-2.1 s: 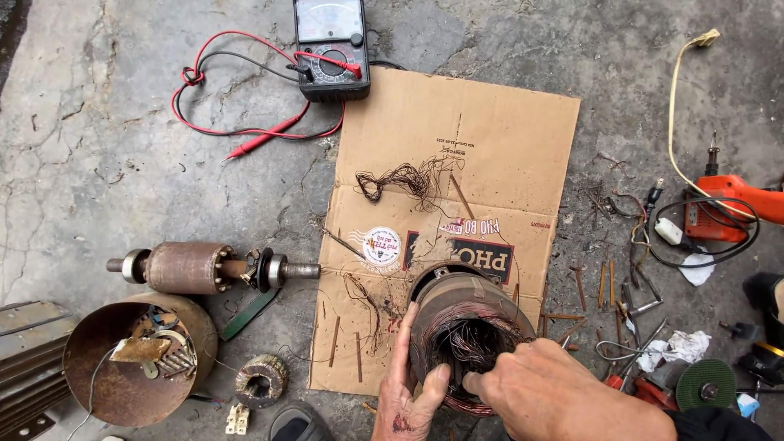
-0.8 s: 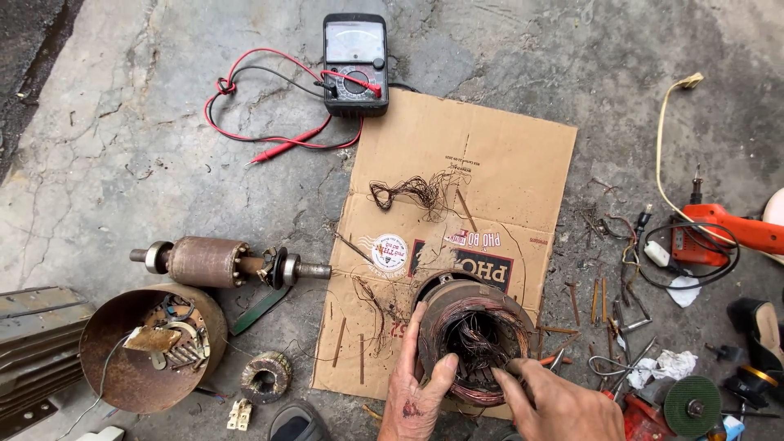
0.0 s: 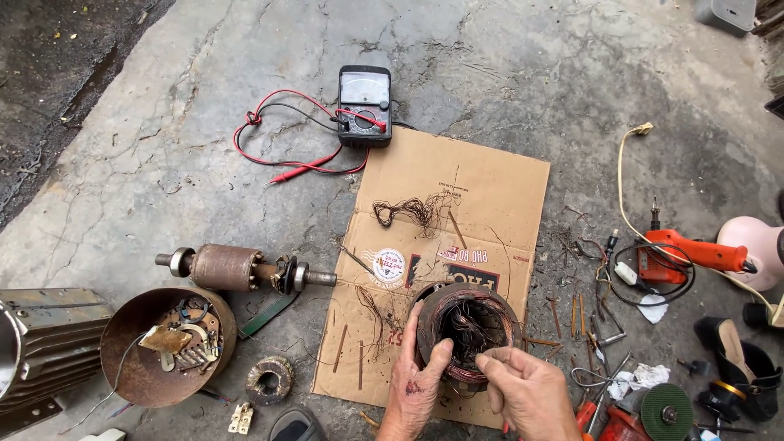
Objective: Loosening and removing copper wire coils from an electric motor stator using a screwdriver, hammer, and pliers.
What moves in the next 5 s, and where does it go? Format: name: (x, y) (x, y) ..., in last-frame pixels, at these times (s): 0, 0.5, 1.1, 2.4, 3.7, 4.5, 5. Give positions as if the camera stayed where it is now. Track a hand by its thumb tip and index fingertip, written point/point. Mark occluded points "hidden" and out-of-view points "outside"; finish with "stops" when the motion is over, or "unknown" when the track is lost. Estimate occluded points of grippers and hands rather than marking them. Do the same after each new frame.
motor stator with copper windings: (467, 334) (470, 333) (470, 332) (461, 312) (497, 337) (478, 351) (468, 323)
left hand: (448, 347)/(421, 304) (449, 349)/(423, 306) (449, 350)/(422, 305) (446, 343)/(420, 299) (436, 320)/(423, 283) (434, 346)/(418, 298) (438, 346)/(412, 297)
right hand: (489, 363)/(482, 364) (498, 330)/(498, 342) (502, 295)/(500, 307) (475, 360)/(480, 361) unknown

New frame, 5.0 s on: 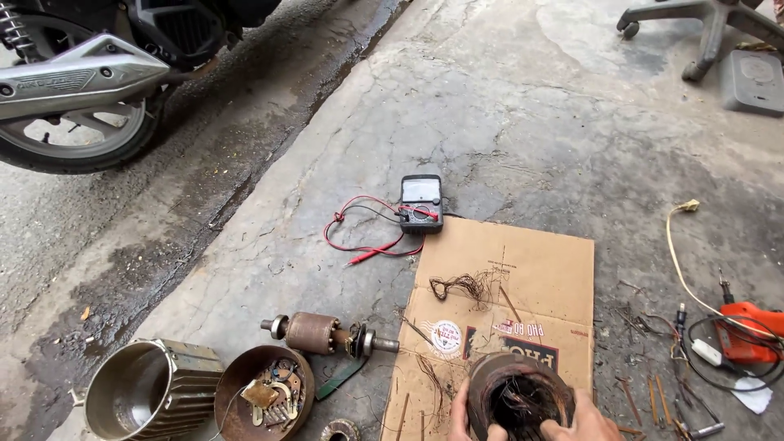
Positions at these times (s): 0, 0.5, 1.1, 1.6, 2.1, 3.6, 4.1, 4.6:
motor stator with copper windings: (519, 398) (517, 395) (520, 395) outside outside outside stops
left hand: (496, 432)/(469, 380) (491, 418)/(467, 367) (489, 411)/(468, 367) outside outside (508, 375)/(494, 331) outside (495, 290)/(496, 283)
right hand: (552, 427)/(568, 393) (549, 417)/(558, 394) (537, 419)/(528, 412) unknown

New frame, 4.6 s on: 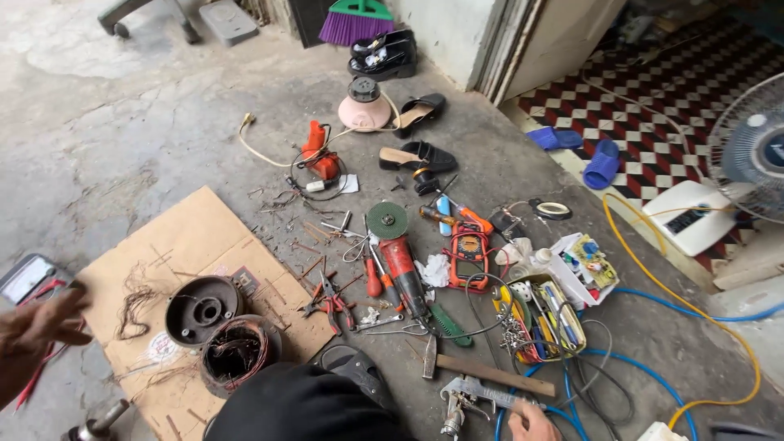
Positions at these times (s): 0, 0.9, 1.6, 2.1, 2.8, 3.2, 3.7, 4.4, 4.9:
motor stator with copper windings: (240, 355) (240, 355) (240, 355) (240, 355) (233, 354) (245, 358) (248, 360) (253, 364) (254, 364)
long screwdriver with red handle: (370, 266) (370, 266) (437, 290) (371, 344) (288, 337) (298, 331) (286, 344) (301, 360) (296, 355)
left hand: (66, 300)/(84, 292) (122, 293)/(133, 295) (222, 391)/(225, 380) (248, 403)/(248, 384) (214, 359)/(205, 344) (238, 357)/(230, 350) stops
right hand: (516, 421)/(511, 395) (386, 312)/(391, 299) (450, 292)/(451, 291) (419, 271)/(402, 270) (345, 337)/(326, 329) (350, 323)/(329, 322) (343, 341)/(322, 334) (348, 357)/(335, 346) (347, 347)/(328, 343)

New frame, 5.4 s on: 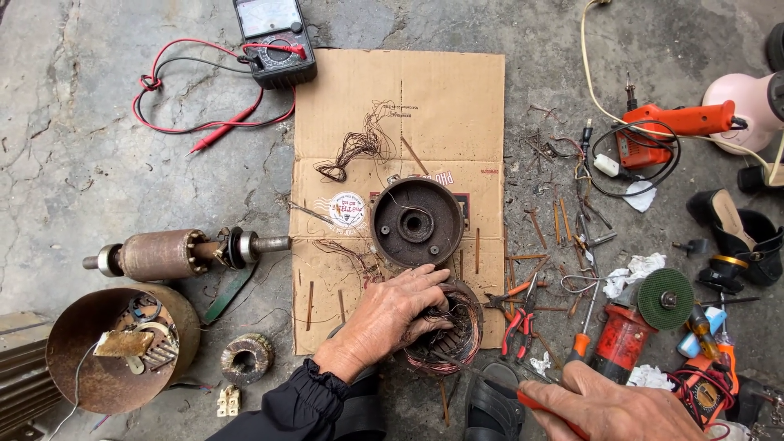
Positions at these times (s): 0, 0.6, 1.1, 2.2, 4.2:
motor stator with copper windings: (439, 326) (435, 324) (440, 322) (443, 318) (449, 311)
long screwdriver with red handle: (510, 391) (497, 391) (466, 393) (539, 394) (546, 377)
left hand: (446, 328)/(432, 310) (443, 326)/(430, 309) (443, 321)/(432, 303) (427, 336)/(437, 251) (355, 343)/(357, 320)
right hand: (553, 416)/(533, 389) (528, 417)/(516, 393) (489, 425)/(483, 406) (574, 423)/(568, 393) (618, 401)/(606, 376)

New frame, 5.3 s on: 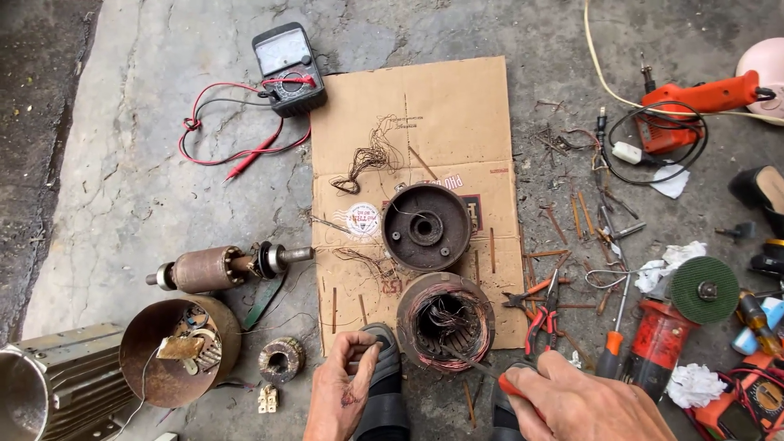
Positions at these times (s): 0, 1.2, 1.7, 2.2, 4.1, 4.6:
long screwdriver with red handle: (492, 376) (404, 312) (433, 301) (474, 332) (434, 362) (438, 357)
hammer with wooden handle: hidden outside outside (678, 396) hidden hidden
left hand: (377, 353)/(373, 347) (409, 339)/(423, 316) (448, 325)/(445, 311) (482, 358)/(480, 333) (431, 375)/(444, 344) (434, 376)/(448, 346)
right hand: (520, 403)/(515, 380) outside unknown

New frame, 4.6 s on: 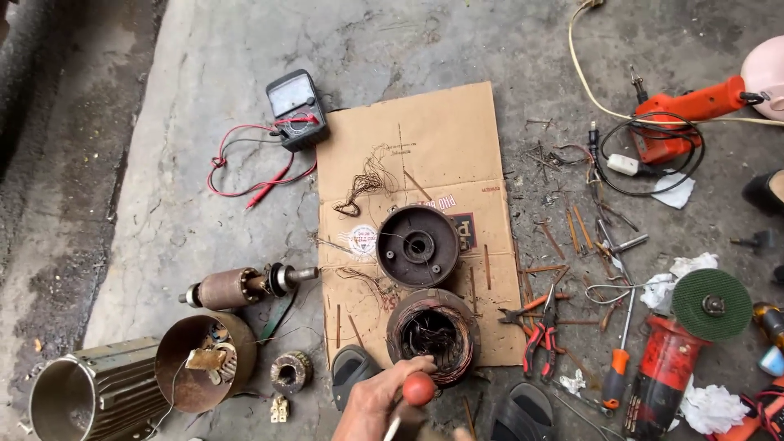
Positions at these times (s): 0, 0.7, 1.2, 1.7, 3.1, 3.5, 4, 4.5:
long screwdriver with red handle: (419, 385) (450, 315) (375, 383) hidden (497, 391) (507, 363) (416, 300) (425, 325)
hammer with wooden handle: hidden (635, 344) (611, 296) (600, 290) stops
left hand: (417, 404)/(428, 373) (454, 337)/(450, 315) (389, 405)/(384, 377) unknown

